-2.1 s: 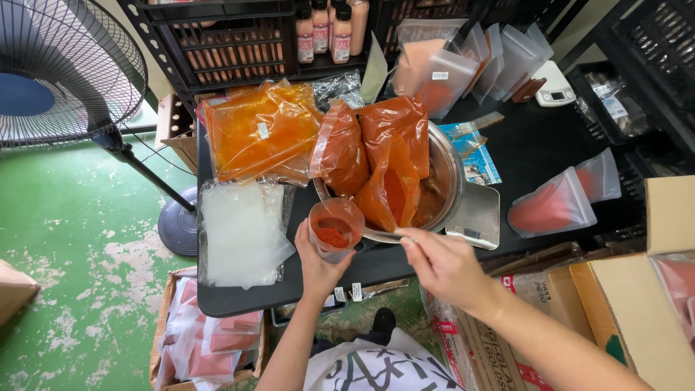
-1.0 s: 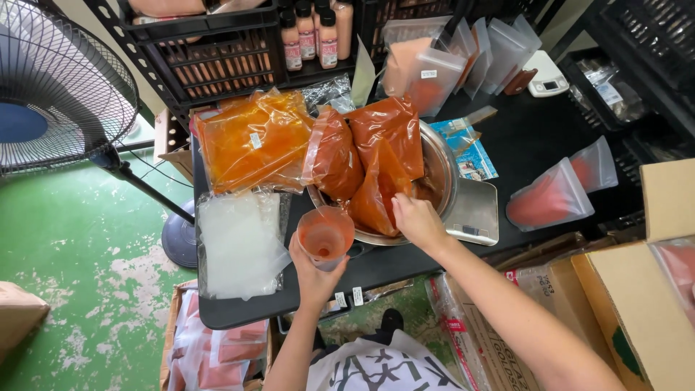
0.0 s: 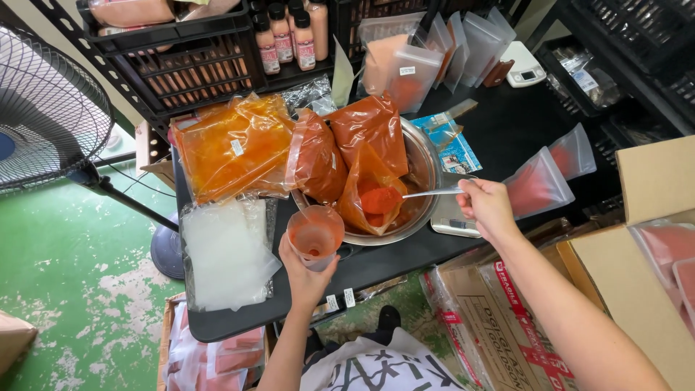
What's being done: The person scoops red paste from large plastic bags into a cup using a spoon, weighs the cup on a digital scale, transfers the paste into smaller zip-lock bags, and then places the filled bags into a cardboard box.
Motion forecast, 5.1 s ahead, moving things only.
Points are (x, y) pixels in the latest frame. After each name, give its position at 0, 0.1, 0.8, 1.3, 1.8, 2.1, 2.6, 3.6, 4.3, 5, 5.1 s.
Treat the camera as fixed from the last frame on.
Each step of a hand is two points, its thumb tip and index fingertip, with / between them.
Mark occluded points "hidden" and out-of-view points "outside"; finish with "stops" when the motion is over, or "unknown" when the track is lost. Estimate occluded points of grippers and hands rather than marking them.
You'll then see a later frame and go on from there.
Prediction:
clear plastic funnel cup: (315, 234) (316, 234) (318, 232) (312, 242) (311, 246) (312, 245) (320, 240) (317, 246) (328, 252) (320, 251) (320, 251)
metal spoon: (421, 193) (422, 191) (369, 203) (351, 219) (351, 251) (335, 257) (346, 247) (322, 269) (341, 264) stops
left hand: (338, 256)/(287, 227) (339, 257)/(288, 227) (340, 257)/(287, 228) (335, 263)/(280, 236) (334, 265)/(282, 236) (333, 263)/(283, 236) (336, 262)/(289, 231) (341, 264)/(290, 234) (350, 269)/(301, 236) (343, 270)/(288, 236) (347, 273)/(286, 234)
right hand: (462, 182)/(454, 187) (464, 178)/(457, 184) (404, 178)/(404, 200) (383, 209)/(375, 225) (381, 255)/(364, 252) (367, 270)/(356, 267) (363, 265)/(354, 252) (353, 279)/(350, 289) (367, 271)/(370, 280) (361, 264)/(361, 274) (366, 266)/(363, 273)

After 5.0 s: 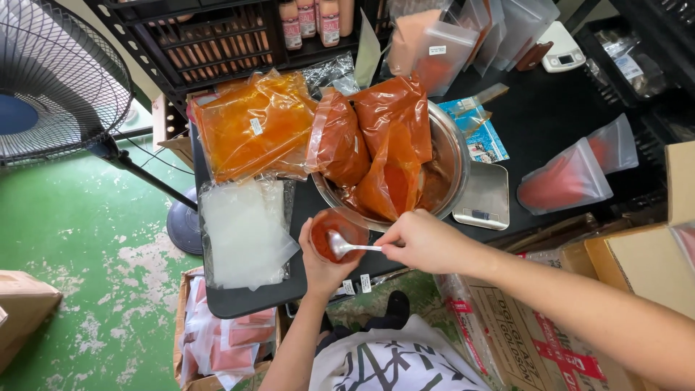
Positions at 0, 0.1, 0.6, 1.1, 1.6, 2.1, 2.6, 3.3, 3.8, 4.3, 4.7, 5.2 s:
clear plastic funnel cup: (339, 235) (339, 236) (344, 231) (509, 222) (564, 150) (578, 136) (588, 135) (598, 129) (598, 131) (592, 132) stops
metal spoon: (356, 247) (361, 247) (367, 240) (568, 240) (610, 201) (597, 179) (611, 181) (619, 171) (625, 163) (612, 158) (604, 159) (624, 147)
zip-lock pouch of red powder: hidden hidden (340, 261) (477, 255) (548, 177) (561, 169) (569, 170) (580, 167) (578, 169) (572, 171) stops
left hand: (361, 255)/(307, 219) (365, 259)/(305, 216) (357, 257)/(327, 220) (484, 262)/(479, 203) (541, 192)/(519, 139) (540, 181)/(532, 126) (544, 180)/(534, 127) (546, 173)/(539, 119) stops
right hand: (384, 251)/(382, 261) (388, 254)/(385, 260) (393, 252)/(377, 248) (566, 240)/(546, 226) (612, 200)/(597, 191) (607, 191)/(591, 185) (620, 190)/(601, 185) (625, 175)/(607, 168) (633, 163)/(611, 158) (630, 164)/(611, 157) (615, 166)/(597, 160) (650, 160)/(630, 155)

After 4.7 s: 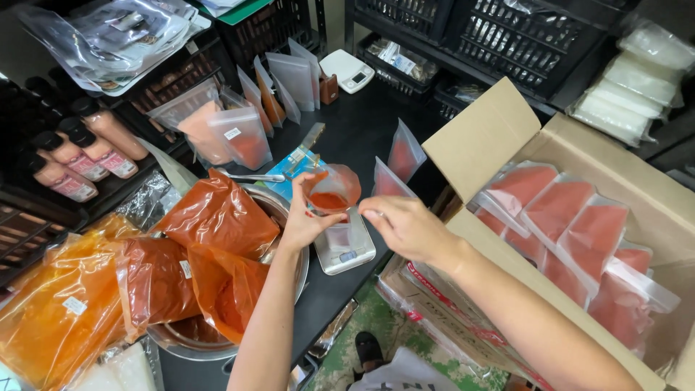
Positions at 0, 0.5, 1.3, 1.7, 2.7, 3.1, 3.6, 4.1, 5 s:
clear plastic funnel cup: (333, 189) (332, 191) (327, 201) (325, 202) (324, 185) (324, 190) (322, 189) (241, 188) (44, 324)
metal spoon: (356, 206) (359, 193) (358, 209) (361, 223) (343, 203) (343, 207) (346, 207) (363, 189) (246, 302)
left hand: (347, 218)/(312, 178) (347, 220)/(312, 175) (289, 238)/(298, 199) (348, 229)/(292, 170) (338, 213)/(299, 156) (338, 213)/(301, 155) (337, 213)/(301, 155) (275, 206)/(223, 161) (121, 314)/(35, 286)
right hand: (366, 209)/(354, 208) (383, 195)/(368, 197) (375, 214)/(364, 214) (361, 224)/(355, 220) (356, 207)/(347, 202) (354, 207)/(344, 203) (359, 211)/(349, 208) (462, 175)/(423, 182) (273, 287)/(258, 295)

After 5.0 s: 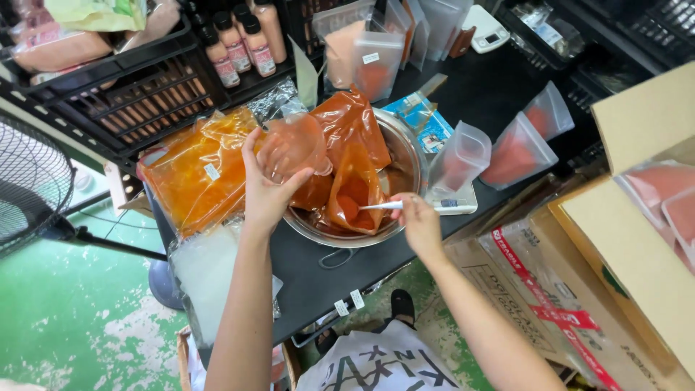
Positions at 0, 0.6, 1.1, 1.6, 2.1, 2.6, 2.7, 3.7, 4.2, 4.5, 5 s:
clear plastic funnel cup: (293, 148) (338, 134) (346, 108) (484, 89) (503, 113) (507, 115) (510, 112) (477, 76) (398, 98) (394, 107) (420, 104)
metal spoon: (378, 206) (407, 181) (417, 170) (543, 151) (560, 116) (556, 112) (560, 111) (518, 162) (374, 188) (373, 192) (417, 187)
left hand: (313, 171)/(255, 127) (354, 161)/(296, 115) (355, 137)/(299, 93) (477, 127)/(446, 72) (492, 155)/(481, 89) (489, 152)/(484, 89) (490, 152)/(485, 88) (467, 120)/(436, 51) (401, 137)/(356, 71) (392, 144)/(350, 79) (415, 139)/(377, 74)
right hand: (406, 199)/(390, 203) (448, 168)/(433, 170) (468, 149)/(450, 152) (629, 127)/(604, 130) (639, 103)/(612, 103) (614, 102)/(587, 104) (609, 106)/(585, 106) (604, 154)/(580, 154) (375, 188)/(372, 186) (376, 191)/(371, 193) (471, 178)/(452, 184)

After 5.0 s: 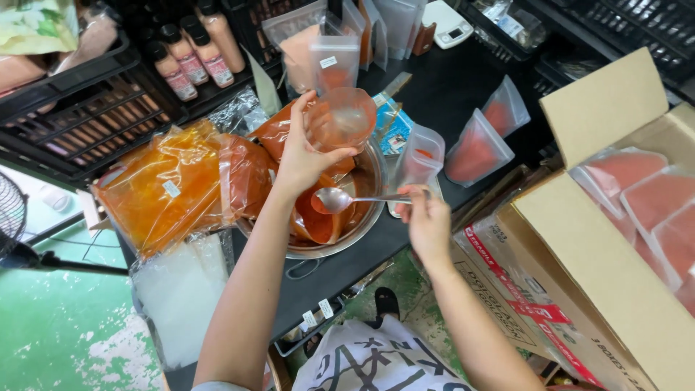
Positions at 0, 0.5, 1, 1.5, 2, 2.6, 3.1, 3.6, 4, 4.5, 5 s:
clear plastic funnel cup: (340, 119) (425, 119) (438, 131) (436, 130) (439, 132) (439, 133) (437, 130) (399, 113) (247, 199) (277, 228) (269, 225)
metal spoon: (364, 199) (532, 162) (488, 149) (501, 145) (503, 146) (480, 155) (500, 146) (494, 166) (370, 200) hidden hidden
zip-lock pouch of red powder: (419, 157) (419, 157) (419, 157) (419, 157) (419, 157) (419, 157) (419, 157) (419, 157) (419, 157) (419, 157) (421, 204)
left hand: (352, 151)/(307, 88) (434, 150)/(409, 92) (442, 162)/(427, 97) (440, 160)/(427, 96) (443, 162)/(430, 99) (441, 162)/(430, 98) (442, 160)/(429, 97) (412, 145)/(380, 91) (273, 216)/(211, 190) (303, 257)/(251, 219) (325, 237)/(283, 200)
right hand: (416, 187)/(399, 194) (633, 177)/(611, 176) (535, 156)/(515, 152) (563, 159)/(540, 152) (556, 160)/(535, 155) (532, 163)/(510, 163) (560, 165)/(537, 158) (582, 178)/(559, 176) (431, 193)/(415, 194) (377, 194)/(385, 180) (443, 202)/(442, 204)

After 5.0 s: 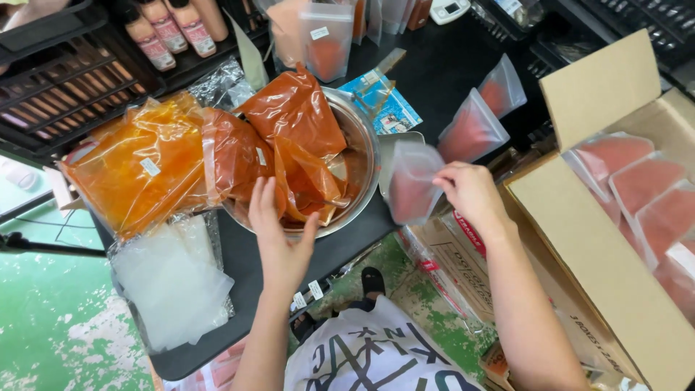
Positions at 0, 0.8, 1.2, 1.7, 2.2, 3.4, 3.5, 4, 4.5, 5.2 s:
zip-lock pouch of red powder: (414, 182) (383, 214) (387, 212) (397, 210) (429, 170) (495, 64) (564, 57) outside (643, 183) (681, 158)
pair of filled zip-lock pouches: (482, 114) (482, 114) (482, 114) (482, 114) (482, 111) (510, 53) (607, 47) outside (689, 247) outside
left hand: (316, 215)/(272, 175) (367, 190)/(368, 181) (361, 190)/(363, 184) (359, 184)/(359, 178) (417, 167)/(408, 170) (465, 83)/(456, 107) (516, 69)/(507, 92) outside (562, 183)/(559, 190) outside
right hand: (435, 181)/(434, 183) (376, 199)/(379, 193) (388, 199)/(392, 198) (422, 204)/(427, 206) (463, 145)/(487, 106) (567, 53)/(557, 54) (685, 60)/(685, 57) outside (661, 296)/(670, 283) outside

